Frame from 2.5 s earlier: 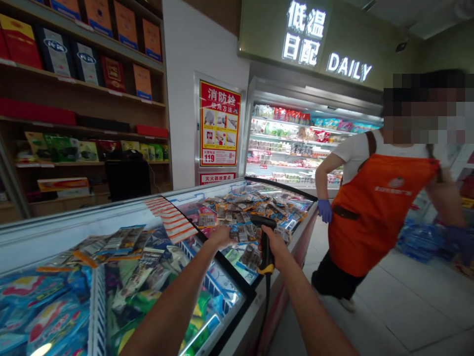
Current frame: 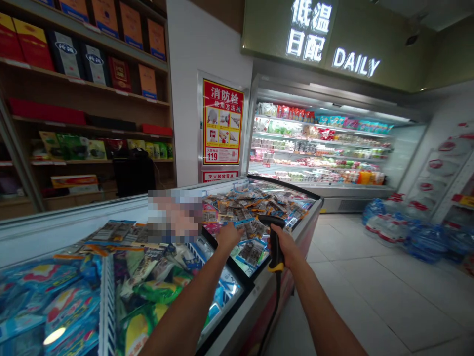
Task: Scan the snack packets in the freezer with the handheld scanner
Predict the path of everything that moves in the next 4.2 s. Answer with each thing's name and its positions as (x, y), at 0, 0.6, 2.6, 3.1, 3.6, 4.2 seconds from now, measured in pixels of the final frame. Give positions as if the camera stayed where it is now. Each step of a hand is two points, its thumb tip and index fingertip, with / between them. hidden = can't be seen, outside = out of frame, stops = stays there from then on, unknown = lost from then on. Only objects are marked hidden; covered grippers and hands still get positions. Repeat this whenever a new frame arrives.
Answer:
black and yellow handheld barcode scanner: (275, 240) (266, 242) (277, 247) (249, 250) (247, 241) (254, 235)
dark snack packet with orange trim: (247, 231) (230, 218) hidden hidden hidden hidden
dark snack packet with blue trim: hidden hidden (237, 231) (215, 210) (190, 216) (157, 222)
left hand: (244, 229)/(235, 227) (229, 225)/(229, 219) (237, 227)/(236, 223) (212, 208)/(210, 204) unknown
right hand: (271, 225)/(268, 233) (262, 223)/(258, 232) (273, 228)/(269, 237) (243, 230)/(241, 239) (243, 223)/(241, 231) (251, 219)/(249, 227)

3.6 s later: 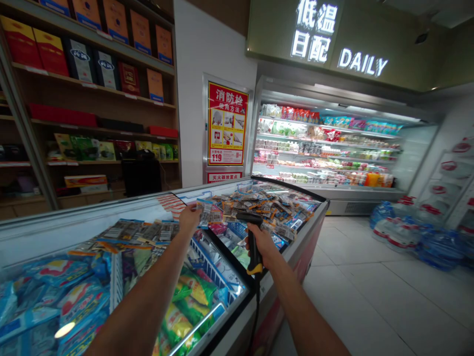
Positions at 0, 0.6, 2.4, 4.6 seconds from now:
black and yellow handheld barcode scanner: (253, 242) (259, 236) (239, 237) (249, 239)
dark snack packet with blue trim: (196, 216) (165, 222) hidden hidden
right hand: (249, 224)/(247, 232) (256, 220)/(255, 228) (237, 222)/(235, 230) (249, 222)/(243, 229)

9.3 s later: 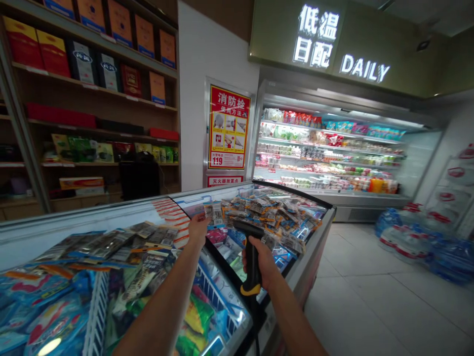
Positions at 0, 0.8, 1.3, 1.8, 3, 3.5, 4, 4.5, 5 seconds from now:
black and yellow handheld barcode scanner: (251, 256) (255, 250) (262, 250) (268, 248) (261, 250) (258, 251) (260, 250) (263, 248) (268, 246)
dark snack packet with white label: (213, 214) (185, 228) hidden hidden hidden hidden hidden hidden hidden
dark snack packet with orange trim: hidden hidden hidden hidden hidden (229, 223) (196, 231) (171, 239) (165, 238)
left hand: (211, 218)/(207, 213) (181, 229)/(183, 221) (194, 230)/(199, 220) (190, 228)/(187, 226) unknown
right hand: (250, 235)/(245, 245) (256, 233)/(250, 240) (264, 234)/(258, 239) (271, 233)/(265, 238) (265, 236)/(256, 239) (262, 237)/(254, 240) (264, 236)/(256, 240) (267, 236)/(260, 240) (272, 235)/(265, 238)

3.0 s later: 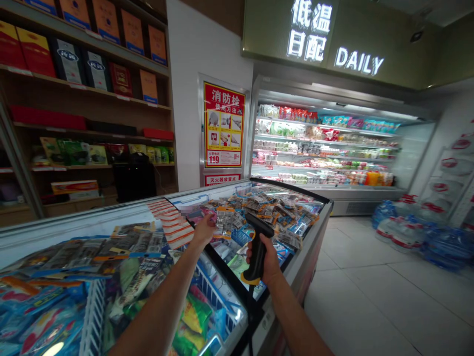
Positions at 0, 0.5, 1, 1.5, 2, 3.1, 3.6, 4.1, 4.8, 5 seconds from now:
black and yellow handheld barcode scanner: (257, 248) (254, 249) (256, 248) (259, 246) (264, 243) (258, 248) (253, 249) (256, 244) (260, 239) (262, 239)
dark snack packet with orange trim: hidden (225, 221) (191, 231) (166, 240) (159, 240) stops
right hand: (260, 234)/(252, 237) (258, 234)/(249, 238) (260, 234)/(252, 237) (263, 233)/(256, 237) (268, 232)/(261, 235) (261, 234)/(254, 239) (255, 232)/(248, 237) (256, 225)/(251, 232) (256, 217)/(252, 227) (258, 217)/(253, 225)

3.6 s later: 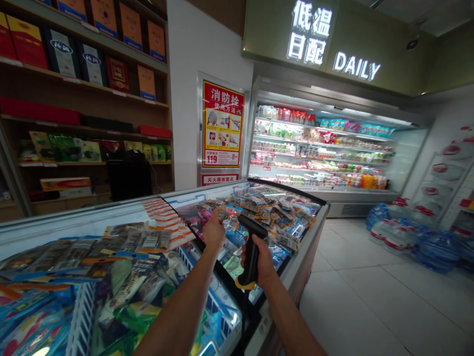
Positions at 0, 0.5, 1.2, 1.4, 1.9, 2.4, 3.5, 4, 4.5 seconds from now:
black and yellow handheld barcode scanner: (251, 251) (255, 246) (259, 240) (260, 240) (259, 236) (258, 237) (259, 237) (256, 242) (266, 244)
small snack packet with orange trim: (221, 214) (220, 212) (221, 213) (222, 213) (221, 215) (221, 212) (213, 219) (163, 234) hidden
left hand: (221, 223)/(217, 209) (219, 223)/(216, 208) (221, 224)/(219, 211) (224, 226)/(227, 218) (225, 227)/(222, 213) (223, 227)/(222, 216) (206, 224)/(207, 218) (181, 235)/(187, 226) (176, 233)/(178, 233)
right hand: (253, 234)/(246, 239) (254, 226)/(249, 234) (255, 219)/(251, 228) (256, 218)/(252, 226) (256, 213)/(253, 223) (256, 213)/(252, 224) (258, 217)/(255, 226) (255, 222)/(253, 232) (265, 224)/(264, 233)

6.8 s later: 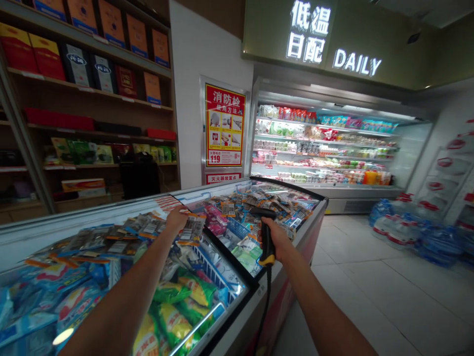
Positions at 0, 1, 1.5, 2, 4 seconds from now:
black and yellow handheld barcode scanner: (266, 235) (286, 240) (275, 235) (263, 233) (262, 227)
dark snack packet with orange trim: hidden (259, 227) (242, 222) (212, 215) hidden
right hand: (262, 218)/(261, 226) (282, 223)/(280, 230) (272, 218)/(269, 225) (261, 216)/(258, 224) (260, 211)/(256, 218)

